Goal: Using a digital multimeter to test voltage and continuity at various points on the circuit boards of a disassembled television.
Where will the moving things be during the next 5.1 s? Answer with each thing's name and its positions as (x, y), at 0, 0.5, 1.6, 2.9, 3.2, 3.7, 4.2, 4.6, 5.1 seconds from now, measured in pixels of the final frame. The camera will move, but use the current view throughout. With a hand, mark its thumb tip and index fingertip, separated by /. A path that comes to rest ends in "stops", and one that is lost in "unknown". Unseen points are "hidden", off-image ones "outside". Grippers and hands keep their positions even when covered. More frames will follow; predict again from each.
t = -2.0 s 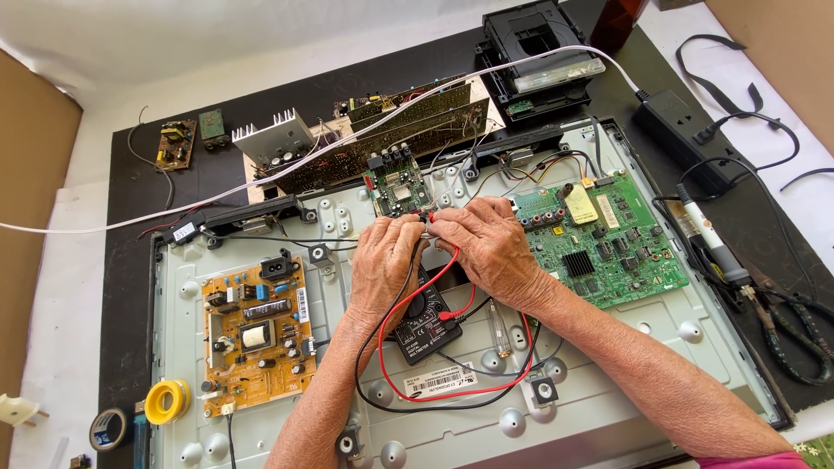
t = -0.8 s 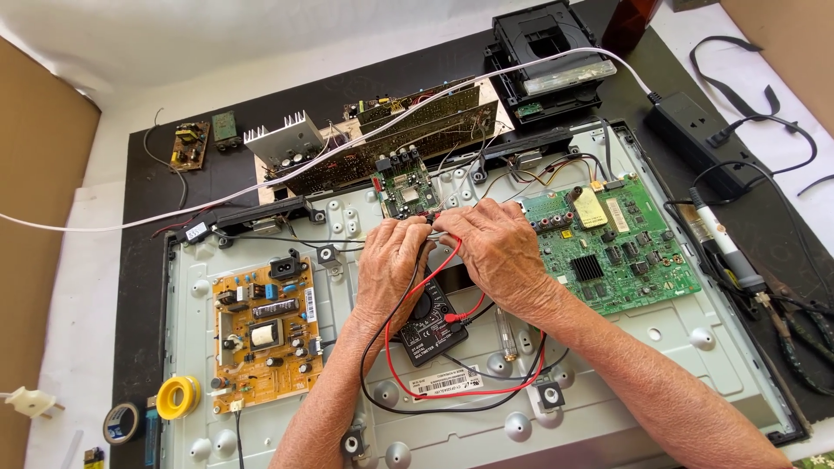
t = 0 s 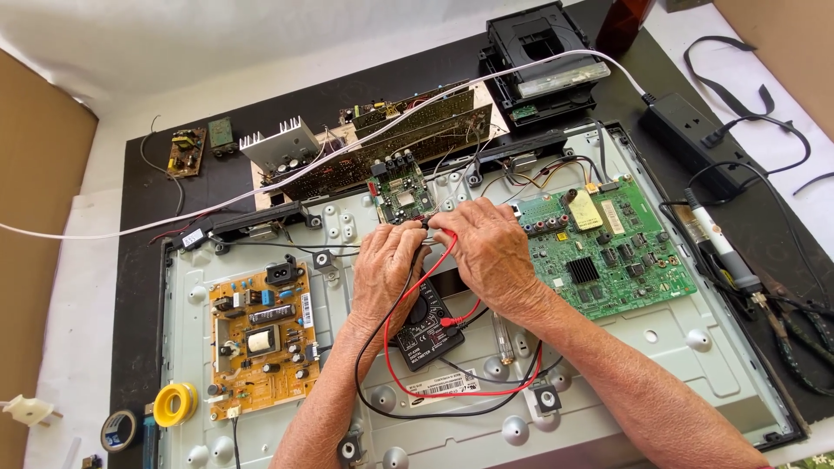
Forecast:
red multimeter probe: (440, 227) (448, 222) (444, 228) (441, 228) (442, 228) (448, 226) (452, 221) (456, 218) (498, 189)
black multimeter probe: (424, 229) (423, 230) (424, 230) (424, 230) (423, 229) (423, 231) (419, 230) (416, 233) (402, 233)
left hand: (431, 245)/(423, 239) (431, 245)/(423, 239) (430, 246)/(423, 240) (432, 247)/(424, 239) (431, 246)/(424, 239) (431, 246)/(424, 238) (429, 246)/(420, 235) (426, 245)/(418, 234) (415, 237)/(409, 226)
right hand: (431, 232)/(432, 224) (436, 226)/(434, 219) (434, 229)/(431, 224) (431, 232)/(429, 227) (432, 232)/(430, 226) (438, 226)/(432, 223) (442, 221)/(438, 219) (445, 217)/(441, 214) (507, 190)/(493, 186)

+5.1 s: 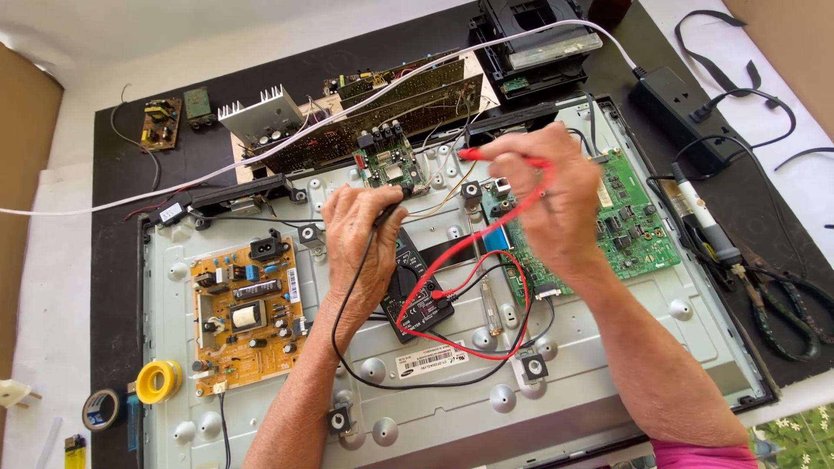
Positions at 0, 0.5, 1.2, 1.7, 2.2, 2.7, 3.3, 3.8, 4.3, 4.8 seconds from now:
red multimeter probe: (493, 156) (499, 283) (597, 203) (632, 228) (668, 254) (522, 340) (588, 317) (574, 354) (595, 382) (591, 335)
black multimeter probe: (392, 205) (317, 258) (212, 336) (189, 374) (194, 406) (196, 437) (202, 433) (203, 426) stops
left hand: (407, 208)/(400, 197) (308, 276)/(305, 262) (203, 365)/(193, 352) (182, 398)/(173, 388) (190, 429)/(176, 417) (200, 443)/(193, 435) (201, 447)/(194, 440) (193, 438)/(188, 437) (194, 432)/(183, 435) (199, 433)/(184, 435)
right hand: (502, 157)/(487, 154) (509, 288)/(495, 281) (603, 210)/(595, 201) unknown

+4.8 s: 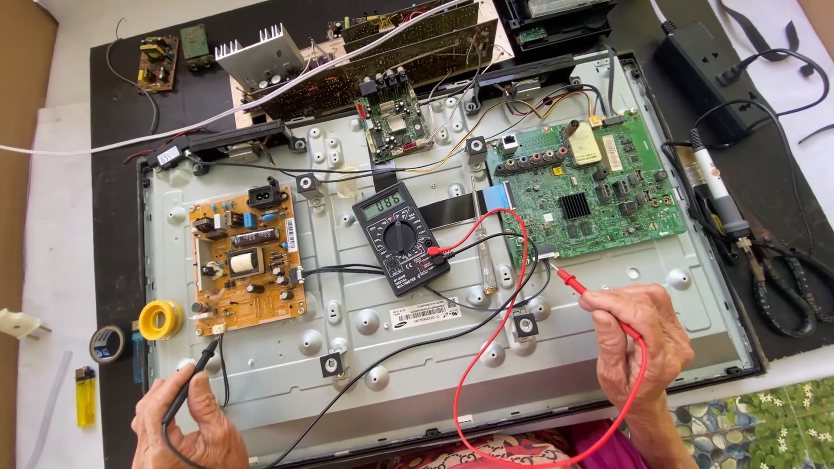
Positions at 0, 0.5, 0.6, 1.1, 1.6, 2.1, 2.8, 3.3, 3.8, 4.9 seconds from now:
black multimeter probe: (201, 362) (189, 375) (191, 375) (203, 369) (204, 368) (203, 368) (207, 360) stops
left hand: (199, 368)/(185, 368) (188, 387)/(179, 380) (190, 386)/(181, 380) (201, 383)/(194, 377) (201, 381)/(196, 375) (202, 381)/(196, 375) (198, 373)/(192, 371) stops
right hand: (602, 309)/(591, 299) (604, 293)/(594, 285) (605, 290)/(596, 280) (610, 291)/(603, 283) (609, 290)/(600, 280) (607, 292)/(598, 282) (607, 301)/(597, 290) (608, 299)/(595, 290) (610, 298)/(592, 288) (615, 300)/(596, 289)

